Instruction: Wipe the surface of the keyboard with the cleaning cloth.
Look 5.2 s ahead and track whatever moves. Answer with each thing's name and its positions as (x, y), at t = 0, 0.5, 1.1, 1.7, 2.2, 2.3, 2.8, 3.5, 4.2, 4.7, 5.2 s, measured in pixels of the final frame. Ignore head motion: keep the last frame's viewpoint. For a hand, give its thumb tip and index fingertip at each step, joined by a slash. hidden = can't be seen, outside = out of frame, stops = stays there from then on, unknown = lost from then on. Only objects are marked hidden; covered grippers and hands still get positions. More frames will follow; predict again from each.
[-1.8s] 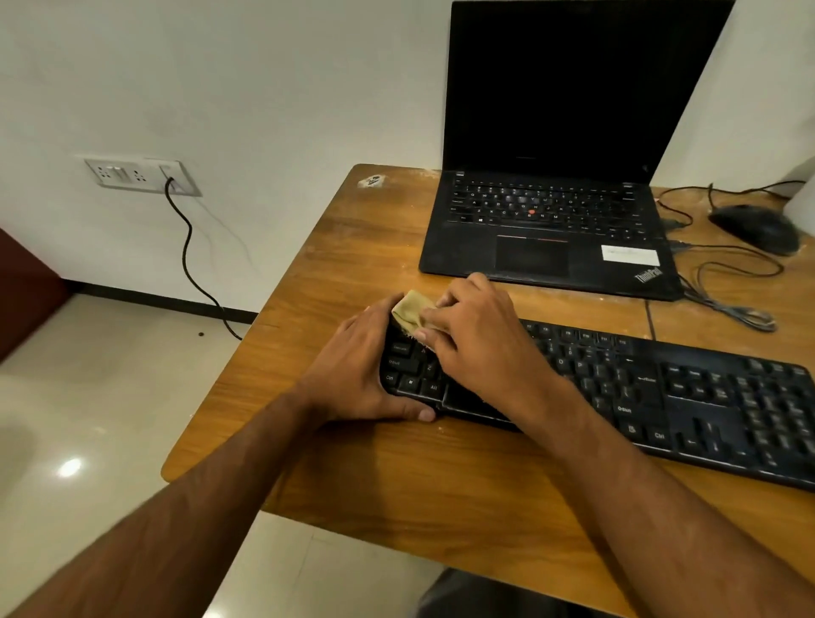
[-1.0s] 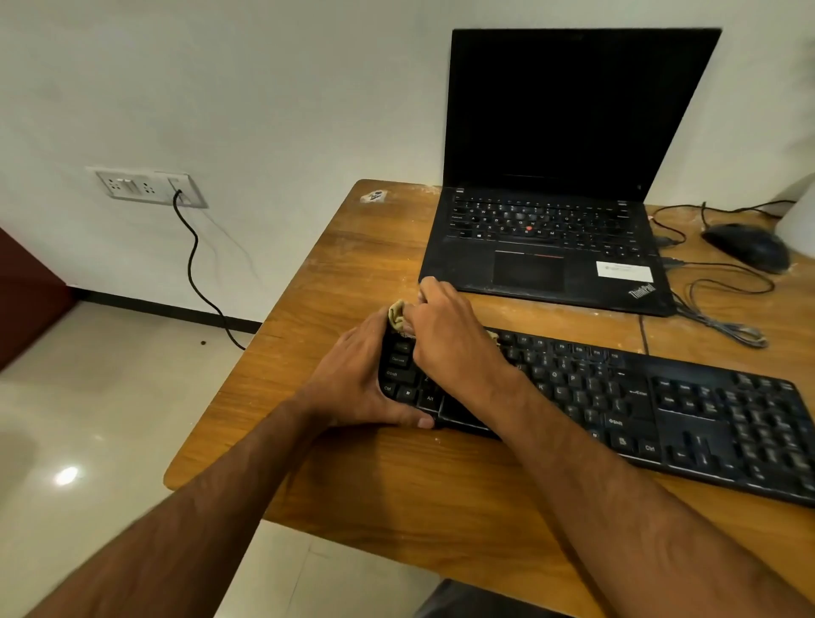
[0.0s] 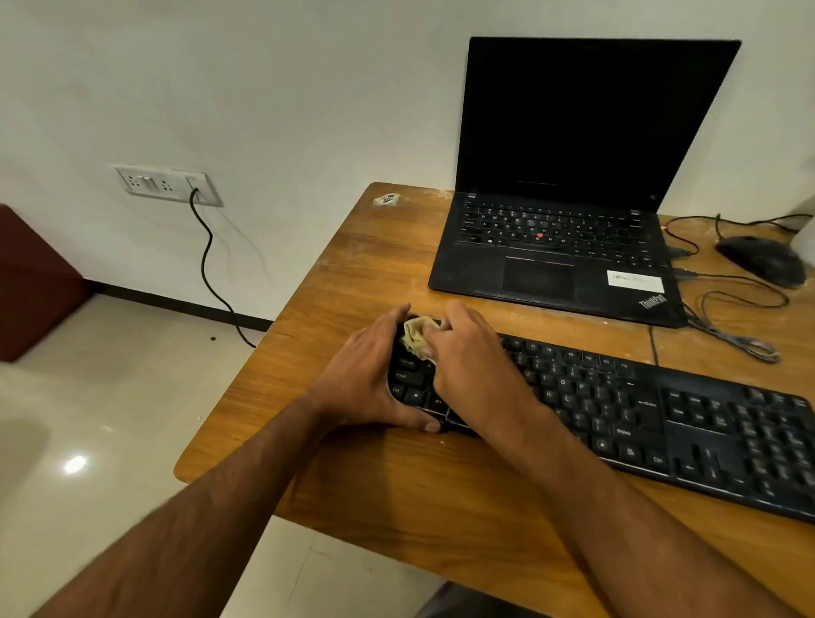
pale yellow cleaning cloth: (419, 336) (420, 360) (416, 342) (405, 341) (396, 371) (402, 340) (395, 361) (419, 331) (453, 315) (446, 313) (409, 351)
left hand: (441, 423)/(413, 303) (440, 420)/(409, 300) (439, 422)/(410, 299) (438, 417)/(414, 305) (426, 414)/(409, 302) (432, 425)/(412, 302) (431, 418)/(414, 306) stops
right hand: (429, 357)/(426, 340) (421, 404)/(425, 356) (416, 384)/(420, 342) (406, 383)/(407, 345) (394, 388)/(395, 377) (405, 352)/(405, 344) (405, 388)/(397, 369) (447, 345)/(419, 328) (456, 316)/(447, 308) (446, 312)/(441, 309) (413, 358)/(398, 338)

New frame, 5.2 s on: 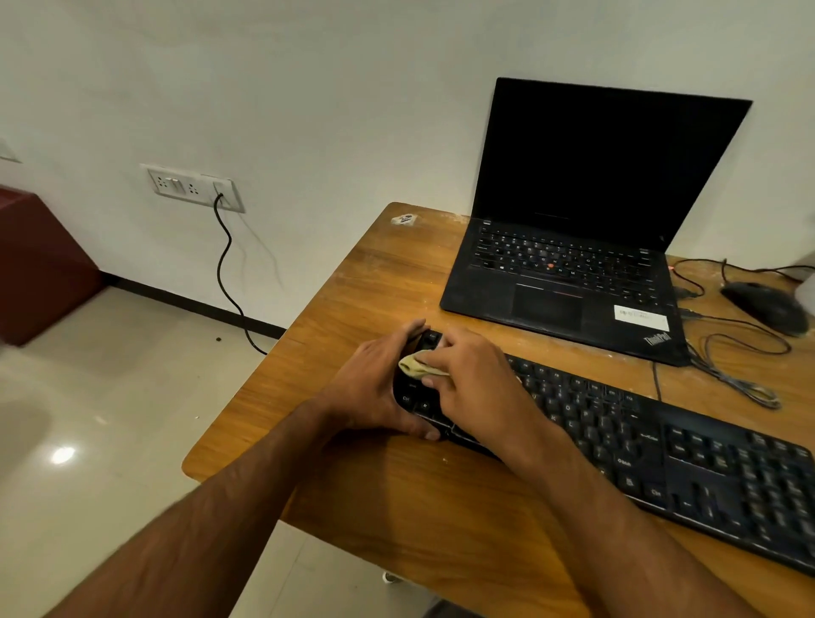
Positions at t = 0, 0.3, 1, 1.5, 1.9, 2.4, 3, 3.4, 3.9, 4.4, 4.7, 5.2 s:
pale yellow cleaning cloth: (418, 367) (411, 392) (448, 425) (475, 434) (446, 417) (463, 385) (467, 382) (503, 393) (494, 375) (488, 357) (512, 359) (519, 360)
left hand: (436, 433)/(425, 316) (436, 434)/(425, 320) (430, 429)/(422, 316) (430, 429)/(426, 315) (433, 431)/(427, 317) (457, 447)/(467, 329) (461, 446)/(473, 337) (456, 445)/(471, 336) (456, 447)/(472, 338) stops
right hand: (422, 374)/(408, 354) (412, 412)/(412, 408) (453, 436)/(434, 422) (482, 448)/(463, 430) (453, 429)/(437, 413) (471, 394)/(457, 375) (474, 393)/(462, 375) (508, 409)/(492, 385) (500, 384)/(485, 366) (490, 355)/(478, 345) (517, 364)/(504, 349) (526, 365)/(512, 344)

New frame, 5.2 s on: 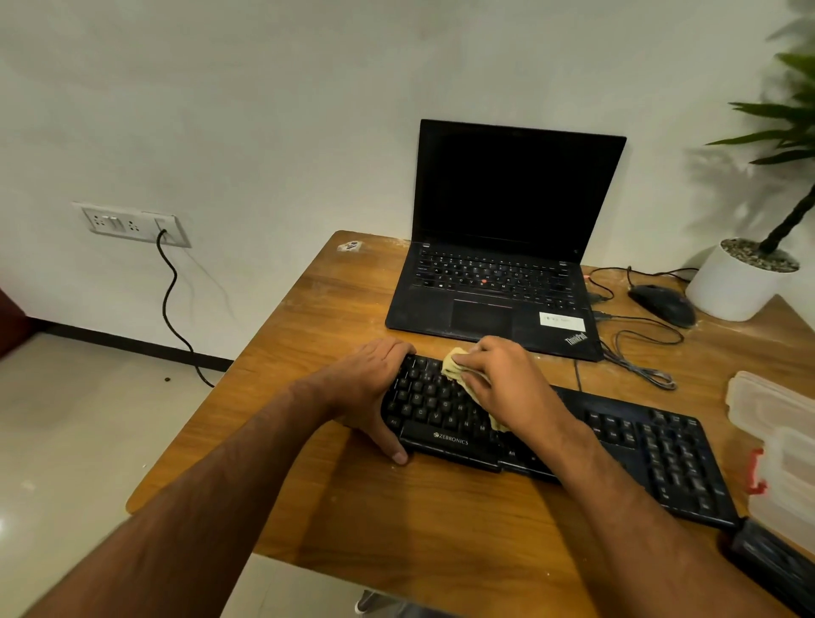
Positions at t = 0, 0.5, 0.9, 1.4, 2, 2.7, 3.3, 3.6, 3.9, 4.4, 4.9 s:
pale yellow cleaning cloth: (456, 368) (462, 389) (435, 393) (408, 395) (411, 425) (437, 439) (442, 419) (428, 400) (446, 392) (433, 370) (442, 364)
right hand: (462, 372)/(450, 353) (468, 393)/(452, 375) (437, 397)/(423, 380) (416, 400)/(401, 385) (421, 435)/(405, 416) (447, 452)/(428, 431) (450, 430)/(433, 412) (438, 407)/(420, 391) (454, 401)/(438, 382) (442, 371)/(424, 357) (457, 360)/(434, 352)

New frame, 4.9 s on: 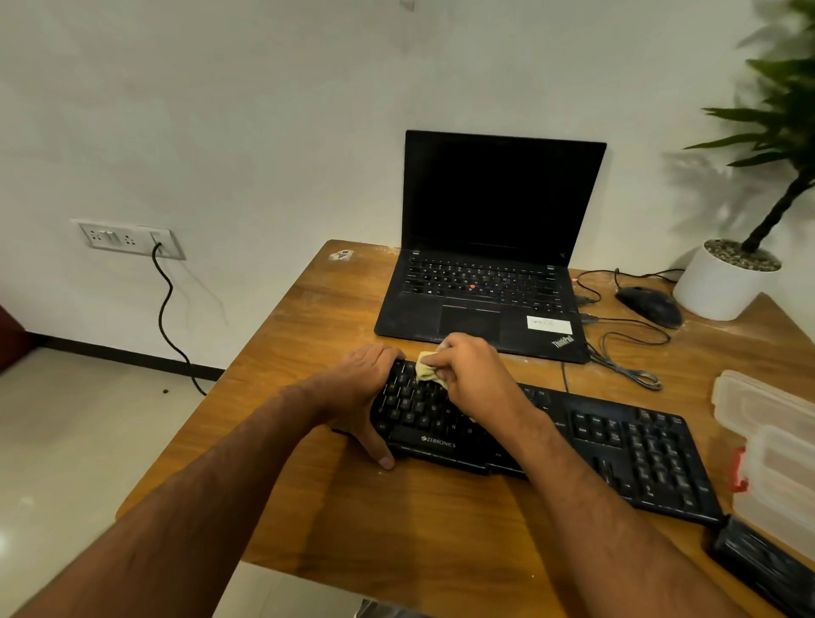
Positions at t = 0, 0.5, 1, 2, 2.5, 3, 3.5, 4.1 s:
pale yellow cleaning cloth: (429, 370) (494, 381) (479, 388) (436, 400) (431, 413) (453, 423) (465, 435) (450, 447)
left hand: (390, 460)/(409, 362) (381, 456)/(403, 357) (431, 464)/(446, 367) stops
right hand: (444, 365)/(421, 358) (507, 382)/(486, 368) (487, 389)/(469, 373) (441, 408)/(425, 396) (439, 420)/(420, 399) (462, 431)/(443, 414) (473, 448)/(452, 428) (456, 462)/(437, 442)

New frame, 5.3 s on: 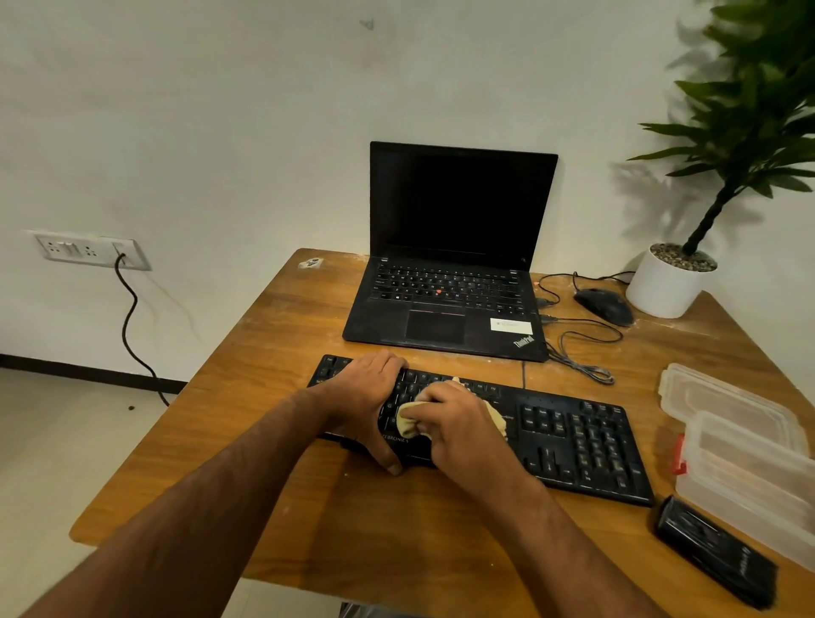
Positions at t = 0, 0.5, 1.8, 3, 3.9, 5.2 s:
pale yellow cleaning cloth: (413, 418) (413, 405) (418, 378) (451, 383) (484, 400) (452, 405)
left hand: (399, 465)/(410, 367) (399, 466)/(409, 371) (398, 465)/(411, 373) (424, 471)/(432, 375) stops
right hand: (423, 426)/(404, 417) (423, 415)/(405, 401) (432, 379)/(410, 372) (458, 385)/(444, 373) (489, 411)/(476, 391) (454, 409)/(446, 391)

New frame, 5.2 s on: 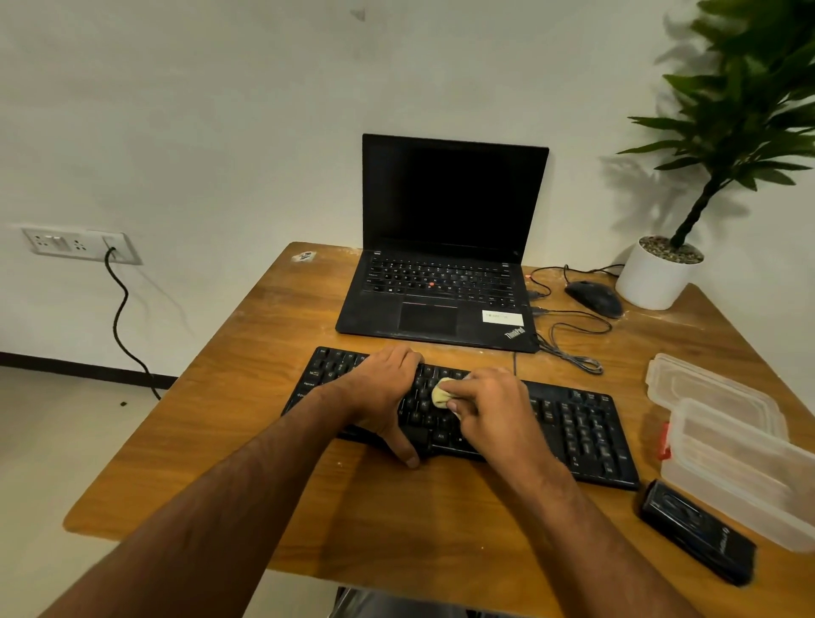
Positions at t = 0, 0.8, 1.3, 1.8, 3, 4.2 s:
pale yellow cleaning cloth: (444, 394) (435, 406) (423, 420) (432, 429) (455, 411) (502, 421)
left hand: (416, 459)/(422, 364) (416, 458)/(424, 364) (415, 458)/(423, 362) (416, 459)/(424, 360) (448, 460)/(447, 369) (448, 463)/(451, 371)
right hand: (446, 398)/(438, 380) (446, 412)/(428, 398) (435, 428)/(418, 413) (444, 445)/(427, 427) (470, 420)/(450, 407) (500, 375)/(496, 383)

